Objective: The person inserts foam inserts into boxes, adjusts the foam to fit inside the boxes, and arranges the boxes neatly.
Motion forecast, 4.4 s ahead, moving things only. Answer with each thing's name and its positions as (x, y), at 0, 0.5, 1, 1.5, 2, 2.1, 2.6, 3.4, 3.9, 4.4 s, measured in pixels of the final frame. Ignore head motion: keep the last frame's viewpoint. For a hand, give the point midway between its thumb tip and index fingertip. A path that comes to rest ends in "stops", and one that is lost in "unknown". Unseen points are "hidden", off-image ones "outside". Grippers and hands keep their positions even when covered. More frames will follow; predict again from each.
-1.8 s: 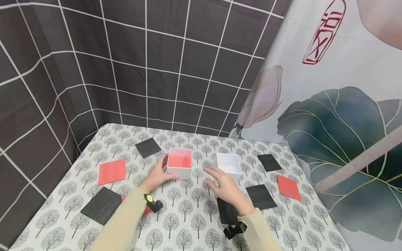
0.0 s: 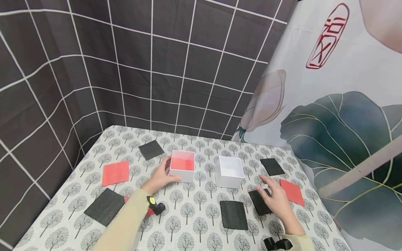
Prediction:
red square foam insert: (293, 192) (293, 192) (293, 192) (288, 187) (289, 187) (289, 187) (289, 187) (290, 186) (286, 186) (282, 186)
right hand: (262, 183) (275, 181) (288, 184) (294, 185) (293, 190) (292, 190) (293, 190) (292, 194) (290, 190) (287, 191)

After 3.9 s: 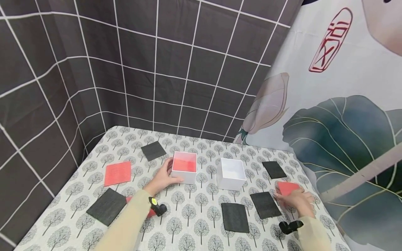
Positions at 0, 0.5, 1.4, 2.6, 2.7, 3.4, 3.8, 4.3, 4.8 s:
red square foam insert: (288, 189) (284, 189) (274, 187) (263, 181) (262, 181) (250, 197) stops
right hand: (293, 193) (289, 194) (279, 192) (268, 185) (267, 184) (258, 190) (254, 199) stops

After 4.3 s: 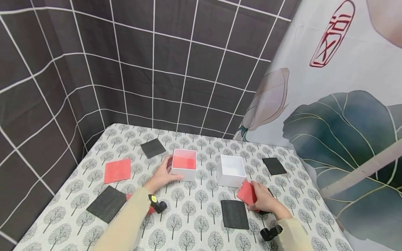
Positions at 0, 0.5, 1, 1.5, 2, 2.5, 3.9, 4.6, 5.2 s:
red square foam insert: (247, 193) (248, 192) (248, 194) (244, 199) (234, 198) (222, 194) (197, 171) (188, 161) (184, 159)
right hand: (253, 196) (254, 194) (252, 197) (248, 203) (237, 201) (224, 197) (200, 174) (192, 163) (186, 161)

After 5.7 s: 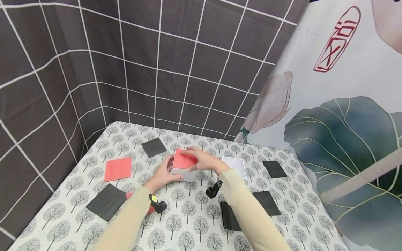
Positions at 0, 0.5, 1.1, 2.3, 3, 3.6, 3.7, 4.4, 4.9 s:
right hand: (186, 162) (185, 161) (185, 163) (194, 160) (193, 166) (191, 164) (191, 161) (202, 157) (226, 162)

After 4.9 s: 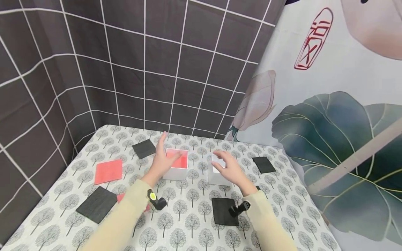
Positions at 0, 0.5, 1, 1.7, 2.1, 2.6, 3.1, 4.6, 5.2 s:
black square foam insert: (224, 211) (224, 211) (224, 211) (224, 212) (224, 211) (227, 205) (235, 195) (228, 170) (223, 163)
left hand: (177, 142) (214, 151) (215, 164) (216, 170) stops
right hand: (215, 158) (234, 173) (230, 199) (225, 214) (225, 213) (228, 206) (235, 197) (228, 173) (224, 166)

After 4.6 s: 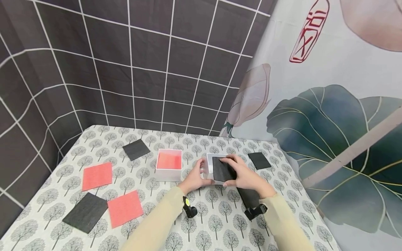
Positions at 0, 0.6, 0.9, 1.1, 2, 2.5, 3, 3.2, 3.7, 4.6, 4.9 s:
black square foam insert: (224, 169) (219, 162) (218, 163) (218, 163) (218, 163) (218, 163) (218, 163) (218, 163) stops
right hand: (224, 173) (219, 166) (218, 166) (218, 166) (220, 163) (223, 163) (225, 162) (223, 162) (219, 163) (217, 165) (217, 166)

